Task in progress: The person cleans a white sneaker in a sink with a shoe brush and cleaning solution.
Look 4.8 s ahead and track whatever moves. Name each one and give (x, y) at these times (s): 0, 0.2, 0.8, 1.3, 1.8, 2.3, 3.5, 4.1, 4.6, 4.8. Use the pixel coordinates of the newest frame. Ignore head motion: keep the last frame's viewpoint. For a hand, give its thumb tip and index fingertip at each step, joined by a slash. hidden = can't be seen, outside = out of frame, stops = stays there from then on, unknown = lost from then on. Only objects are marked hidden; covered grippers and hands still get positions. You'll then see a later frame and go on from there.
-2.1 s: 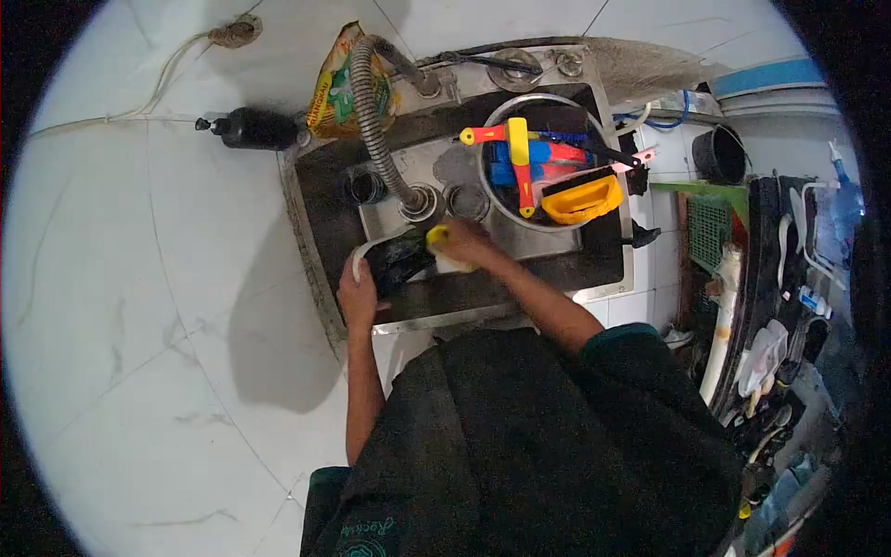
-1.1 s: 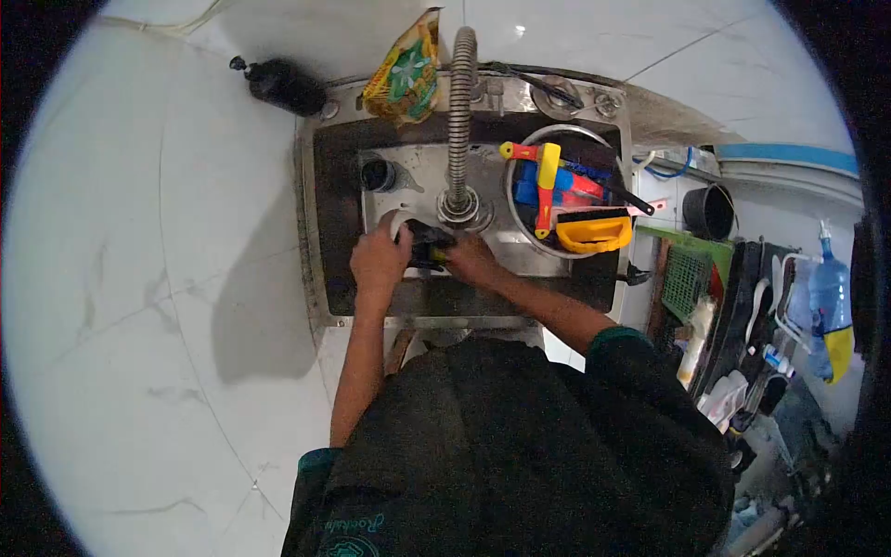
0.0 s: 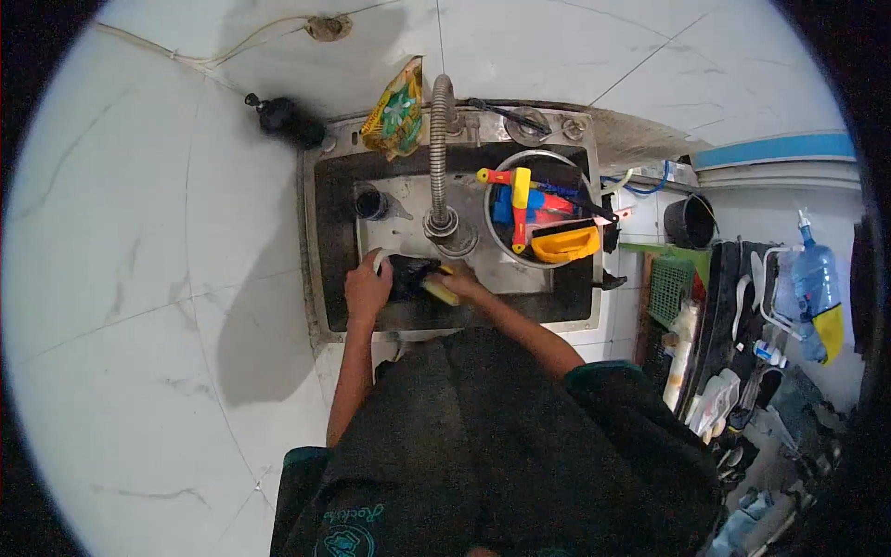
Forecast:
black sneaker with white sole: (408, 277) (393, 277) (427, 260) (396, 254) (398, 268) (395, 274) (408, 296) (408, 309) (391, 308) (382, 308)
yellow scrubbing brush: (441, 285) (423, 274) (456, 270) (436, 286) (423, 305) (452, 326) (495, 342) (513, 290) (522, 345) (529, 344)
left hand: (386, 260)/(376, 250) (373, 259)/(370, 255) (419, 255)/(402, 230) (384, 257)/(380, 239) (378, 275)/(383, 261) (378, 277)/(392, 265) (381, 311)/(398, 279) (378, 329)/(401, 285) (389, 317)/(380, 291) (385, 312)/(362, 292)
right hand: (425, 280)/(431, 282) (422, 279)/(425, 265) (448, 281)/(449, 271) (420, 279)/(421, 278) (424, 321)/(415, 291) (449, 341)/(441, 310) (495, 358)/(495, 322) (506, 317)/(516, 274) (515, 361)/(525, 337) (518, 355)/(531, 329)

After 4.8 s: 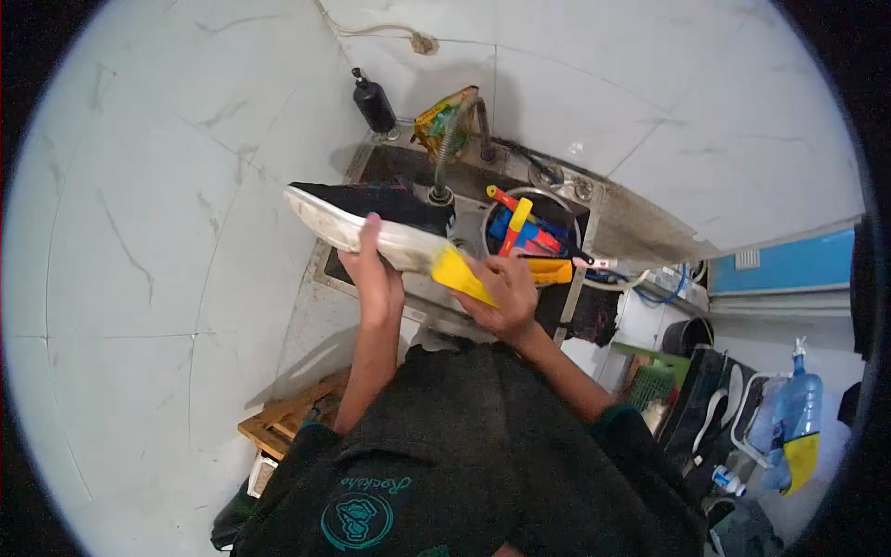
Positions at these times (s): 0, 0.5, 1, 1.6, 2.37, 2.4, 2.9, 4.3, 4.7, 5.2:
black sneaker with white sole: (373, 223) (378, 221) (383, 220) (406, 194) (432, 199) (431, 195) (442, 218) (424, 203) (359, 217) (411, 253)
yellow scrubbing brush: (464, 277) (449, 274) (456, 261) (484, 284) (453, 246) (449, 254) (430, 207) (462, 144) (756, 178) (852, 227)
left hand: (373, 217)/(365, 212) (389, 223)/(365, 224) (394, 221)/(370, 221) (414, 225)/(379, 177) (446, 253)/(401, 182) (440, 249)/(395, 176) (443, 276)/(404, 198) (421, 240)/(390, 188) (332, 263)/(343, 242) (407, 258)/(410, 243)
right hand: (454, 291)/(466, 257) (451, 291)/(460, 261) (456, 273)/(469, 243) (473, 299)/(483, 253) (452, 247)/(452, 204) (448, 275)/(444, 234) (428, 193)/(426, 151) (445, 163)/(469, 122) (748, 181)/(799, 175) unknown

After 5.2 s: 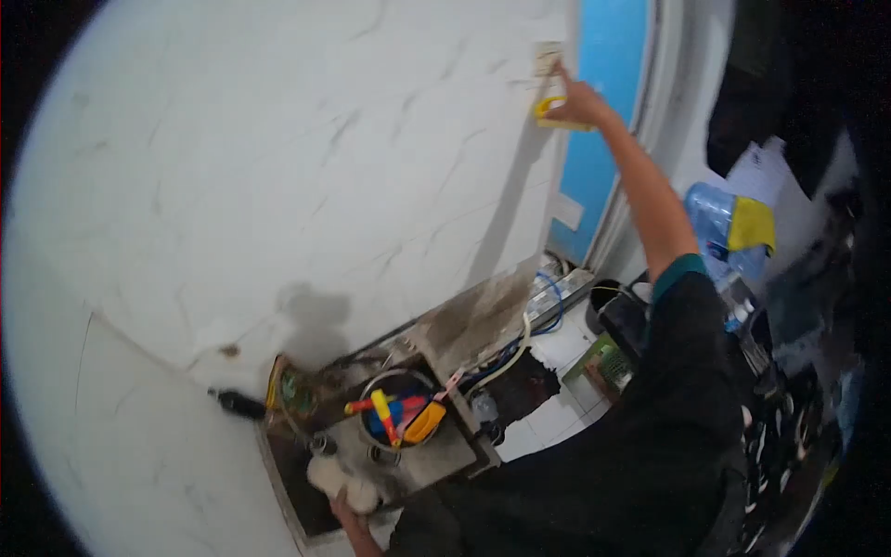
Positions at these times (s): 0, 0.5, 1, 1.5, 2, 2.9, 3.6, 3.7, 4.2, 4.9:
black sneaker with white sole: (344, 483) (354, 465) (349, 445) (353, 440) (354, 444) (370, 456) (357, 445) (358, 445) (345, 460) (366, 458)
yellow scrubbing brush: (560, 114) (564, 119) (548, 298) (550, 387) (546, 449) (554, 467) (552, 467) (554, 468) (548, 468) (545, 471)
left hand: (343, 489)/(338, 478) (352, 468)/(351, 460) (345, 445)/(342, 443) (348, 434)/(348, 436) (335, 443)/(345, 438) (353, 465)/(362, 458) (339, 438)/(346, 435) (342, 443)/(349, 439) (342, 461)/(326, 453) (363, 458)/(356, 458)
right hand: (547, 119)/(561, 59) (545, 108)/(553, 65) (540, 287)/(543, 279) (563, 502)/(578, 500) (536, 441)/(551, 440) (543, 462)/(558, 458) (541, 461)/(556, 459) (543, 463)/(557, 461) (536, 462)/(552, 458) (536, 470)/(551, 467)

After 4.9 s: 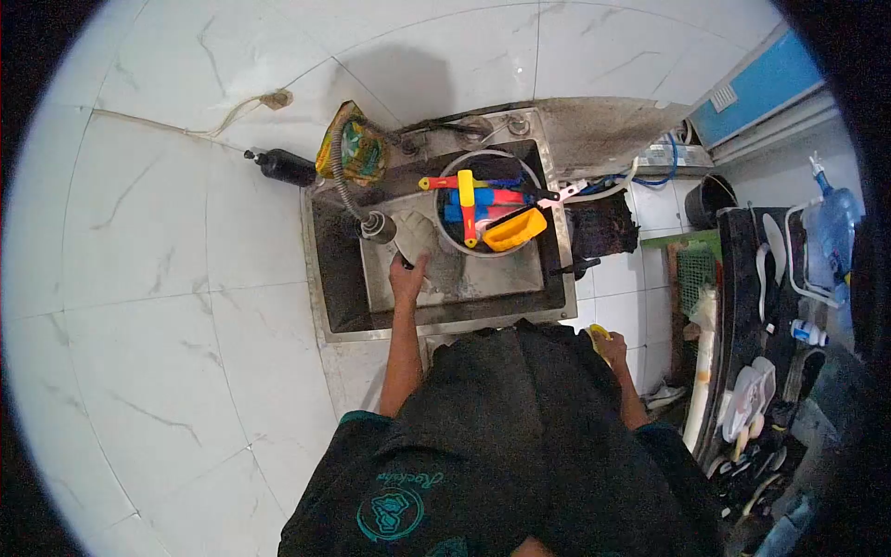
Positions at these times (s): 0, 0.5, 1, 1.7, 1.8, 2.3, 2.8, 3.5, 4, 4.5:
black sneaker with white sole: (425, 252) (425, 247) (406, 244) (409, 246) (410, 250) (420, 251) (411, 251) (404, 273) (382, 283) (373, 275)
yellow scrubbing brush: (599, 338) (593, 337) (594, 336) (599, 340) (601, 342) (608, 341) (612, 327) (486, 192) (485, 201) (485, 201)
left hand: (422, 252)/(413, 249) (415, 255)/(409, 248) (397, 252)/(390, 240) (342, 246)/(366, 225) (343, 241)/(369, 225) (373, 224)/(378, 220) (365, 241)/(374, 236) (342, 258)/(374, 269) (312, 272)/(355, 283) (327, 278)/(342, 264)
right hand: (592, 332)/(604, 336) (588, 327)/(601, 332) (589, 326)/(601, 331) (593, 331)/(605, 337) (597, 330)/(607, 338) (604, 331)/(614, 338) (607, 316)/(618, 320) (489, 212)/(491, 178) (401, 258)/(412, 242) (407, 234)/(406, 229)

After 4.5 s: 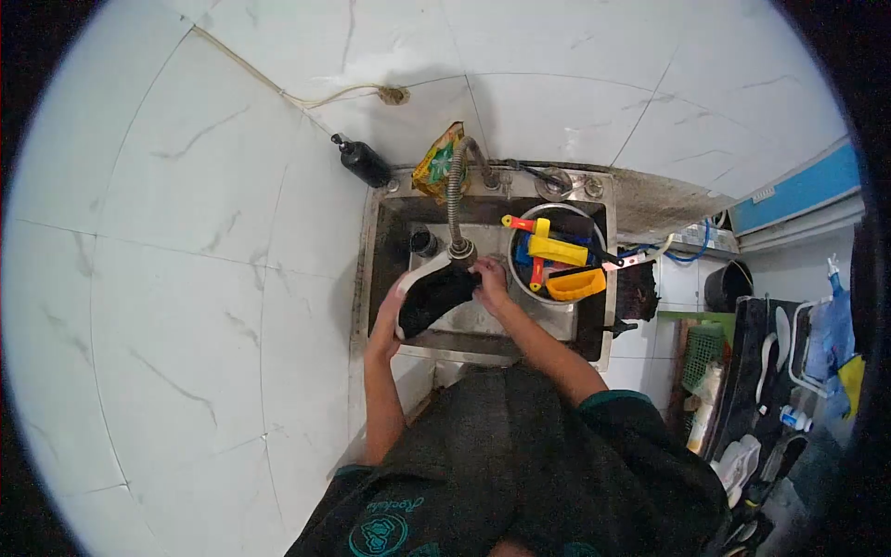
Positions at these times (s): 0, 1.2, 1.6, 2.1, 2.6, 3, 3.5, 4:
black sneaker with white sole: (436, 294) (385, 274) (392, 259) (423, 264) (417, 287) (435, 299) (491, 326) (462, 333)
left hand: (399, 287)/(410, 276) (395, 310)/(372, 292) (352, 271)/(366, 249) (399, 256)/(420, 240) (440, 246)/(455, 235) (483, 237)/(489, 227) (550, 237)/(545, 226) (473, 278)/(477, 261)
right hand: (474, 263)/(472, 257) (442, 242)/(427, 244) (460, 263)/(446, 258) (469, 292)/(464, 296) unknown

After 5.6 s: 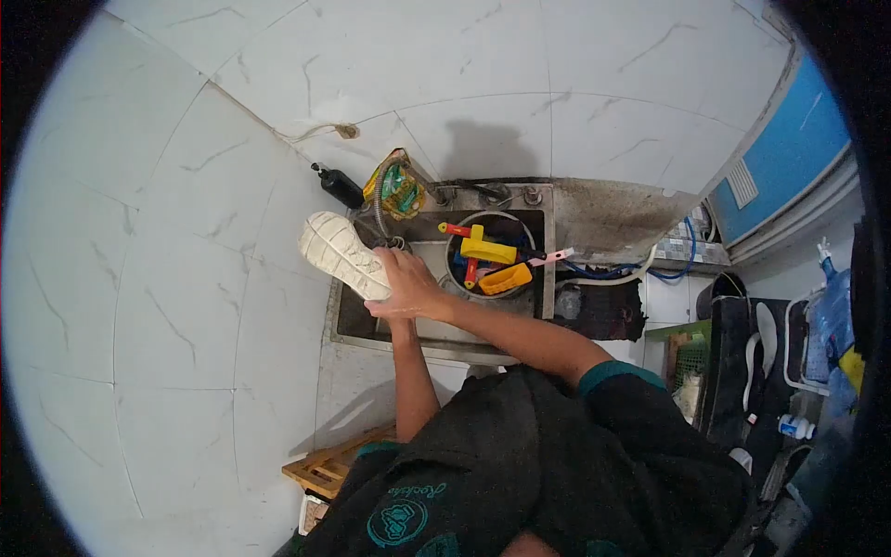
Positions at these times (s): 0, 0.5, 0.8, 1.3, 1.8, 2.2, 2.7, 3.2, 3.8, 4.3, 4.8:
black sneaker with white sole: (351, 259) (385, 227) (511, 228) (790, 340) (785, 383) (730, 389) (755, 388) (743, 395) (744, 392) (736, 388) (735, 391)
left hand: (364, 291)/(382, 277) (364, 290)/(385, 268) (441, 250)/(433, 241) (542, 271)/(548, 263) (621, 293)/(618, 290) (688, 305)/(687, 304) (748, 366)/(756, 347) (745, 356)/(747, 348) (738, 354)/(741, 348) (724, 373)/(735, 347) (726, 374)/(736, 344)
right hand: (373, 304)/(380, 251) (380, 283)/(400, 231) (583, 215)/(556, 199) (798, 378)/(794, 369) (788, 420)/(785, 412) (733, 422)/(730, 413) (757, 412)/(765, 412) (739, 365)/(738, 366) (745, 366)/(744, 367) (738, 374)/(745, 370) (733, 372)/(740, 366)

